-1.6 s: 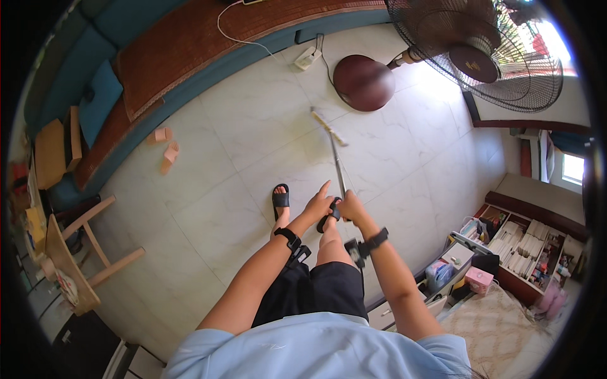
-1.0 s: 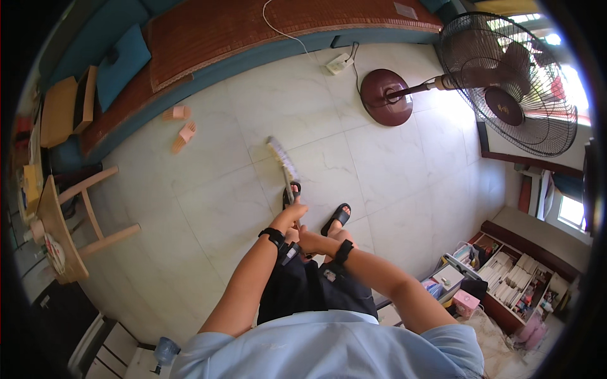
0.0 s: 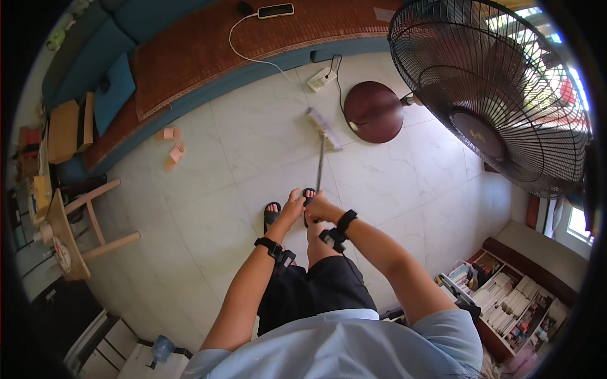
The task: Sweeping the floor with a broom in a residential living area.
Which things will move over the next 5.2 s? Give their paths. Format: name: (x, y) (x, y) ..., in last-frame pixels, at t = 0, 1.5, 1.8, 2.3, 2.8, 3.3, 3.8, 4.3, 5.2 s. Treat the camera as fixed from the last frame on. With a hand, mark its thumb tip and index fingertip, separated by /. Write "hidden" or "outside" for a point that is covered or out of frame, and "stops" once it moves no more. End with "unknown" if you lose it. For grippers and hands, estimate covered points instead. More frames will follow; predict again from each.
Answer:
long-handled broom: (321, 161) (239, 160) (254, 109) (279, 126) (294, 98) (267, 144) (279, 136) (258, 195) (231, 179)
left hand: (304, 199)/(301, 190) (247, 176)/(244, 168) (246, 177)/(243, 171) (271, 160)/(265, 154) (278, 160)/(272, 156) (279, 167)/(273, 163) (256, 184)/(251, 176) (229, 221)/(226, 210) (235, 223)/(231, 213)
right hand: (307, 211)/(310, 207) (284, 195)/(279, 179) (285, 141)/(284, 128) (312, 161)/(309, 151) (320, 128)/(320, 120) (298, 173)/(299, 172) (300, 180)/(307, 175) (269, 253)/(271, 251) (242, 224)/(253, 215)

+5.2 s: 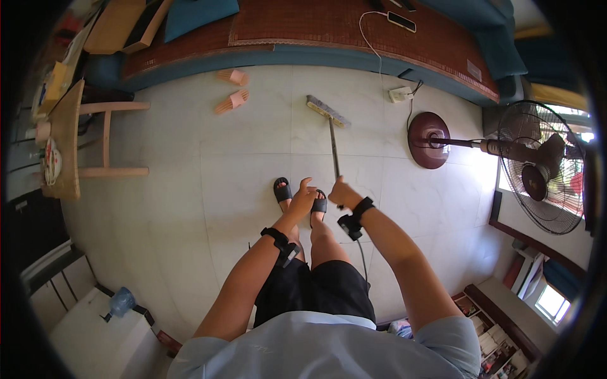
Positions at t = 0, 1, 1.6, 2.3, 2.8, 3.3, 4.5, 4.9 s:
long-handled broom: (334, 146) (311, 114) (296, 125) (290, 170) (275, 214) (296, 250) (296, 262) (324, 264)
left hand: (314, 191)/(311, 180) (306, 171)/(298, 163) (254, 144)/(254, 138) (288, 197)/(289, 182) (264, 230)/(274, 226) (275, 260)/(286, 254) (266, 257)/(268, 256) (298, 263)/(304, 260)
right hand: (329, 195)/(341, 189) (325, 156)/(325, 149) (306, 185)/(312, 173) (278, 232)/(278, 222) (261, 247)/(262, 250) (270, 280)/(269, 285) (259, 271)/(252, 276) (298, 275)/(291, 279)

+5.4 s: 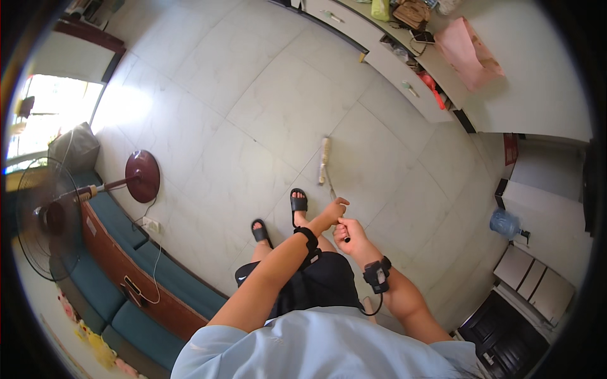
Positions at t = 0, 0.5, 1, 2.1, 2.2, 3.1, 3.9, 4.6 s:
long-handled broom: (331, 186) (283, 136) (239, 128) (265, 102) (288, 112) (315, 63) (350, 47) (357, 64)
left hand: (344, 211)/(345, 207) (297, 172)/(295, 164) (254, 165)/(253, 163) (278, 139)/(274, 136) (297, 153)/(295, 149) (312, 90)/(308, 94) (338, 74)/(343, 75) (348, 99)/(349, 103)
right hand: (339, 217)/(343, 223) (289, 182)/(298, 187) (244, 149)/(247, 152) (280, 123)/(286, 130) (303, 132)/(308, 140) (320, 79)/(323, 84) (353, 51)/(354, 52) (361, 74)/(360, 74)

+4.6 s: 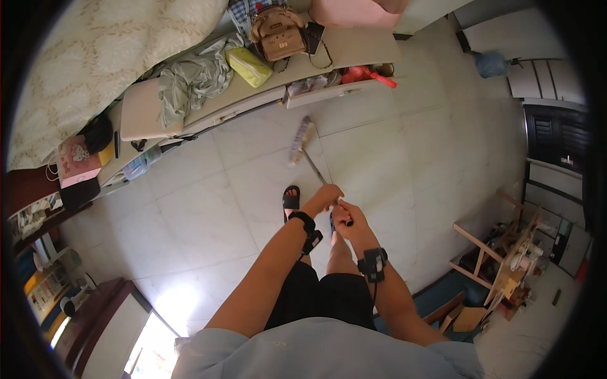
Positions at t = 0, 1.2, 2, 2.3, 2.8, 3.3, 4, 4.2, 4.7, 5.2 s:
long-handled broom: (314, 168) (365, 213) (354, 223) (346, 234) (281, 238) (316, 232) (322, 230) (360, 231) (347, 191) (366, 154)
left hand: (340, 198)/(341, 195) (370, 231)/(369, 232) (362, 241)/(360, 240) (352, 247)/(349, 244) (307, 256)/(305, 252) (328, 248)/(329, 245) (343, 251)/(343, 249) (361, 251)/(361, 249) (359, 214)/(359, 217) (363, 189)/(360, 188)
right hand: (340, 198)/(341, 201) (371, 241)/(374, 243) (362, 252)/(367, 252) (349, 259)/(356, 258) (307, 265)/(310, 266) (323, 266)/(330, 268) (347, 261)/(349, 262) (360, 260)/(364, 263) (370, 228)/(373, 233) (379, 187)/(382, 189)

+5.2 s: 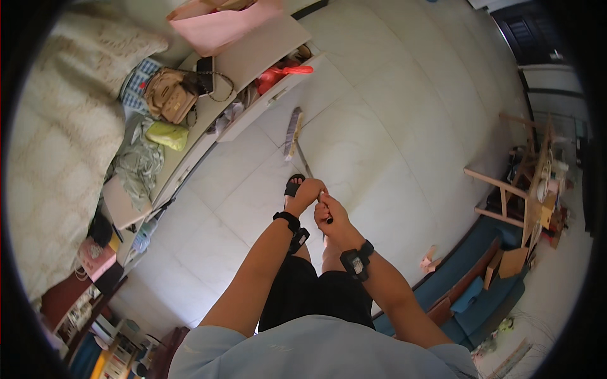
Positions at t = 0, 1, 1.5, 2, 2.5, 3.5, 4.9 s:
long-handled broom: (303, 162) (358, 168) (325, 173) (380, 234) (364, 269) (364, 244) (393, 204)
left hand: (320, 194)/(319, 193) (355, 200)/(355, 202) (325, 206)/(325, 208) (368, 256)/(368, 256) (349, 309)/(347, 307) (348, 275)/(343, 279) (349, 224)/(353, 217)
right hand: (322, 196)/(326, 196) (361, 202)/(361, 208) (342, 215)/(342, 218) (382, 271)/(382, 274) (358, 319)/(354, 320) (350, 285)/(345, 289) (378, 225)/(375, 228)

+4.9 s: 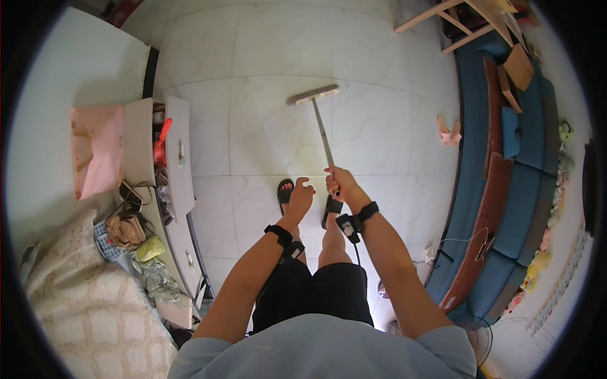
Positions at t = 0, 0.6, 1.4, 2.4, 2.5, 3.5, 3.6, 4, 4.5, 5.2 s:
long-handled broom: (323, 137) (384, 181) (436, 196) (400, 137) (400, 134) (378, 121) (369, 115) (411, 127) (467, 198) (447, 178)
left hand: (309, 189)/(308, 179) (363, 200)/(362, 196) (419, 197)/(416, 187) (379, 142)/(369, 134) (380, 142)/(370, 134) (365, 150)/(369, 145) (366, 150)/(367, 143) (397, 162)/(399, 152) (442, 192)/(442, 187) (424, 189)/(423, 185)
right hand: (328, 169)/(328, 175) (383, 199)/(382, 202) (441, 233)/(436, 230) (390, 174)/(389, 167) (395, 174)/(392, 167) (375, 163)/(374, 163) (380, 161)/(378, 162) (412, 173)/(409, 175) (457, 215)/(452, 218) (439, 207)/(435, 206)

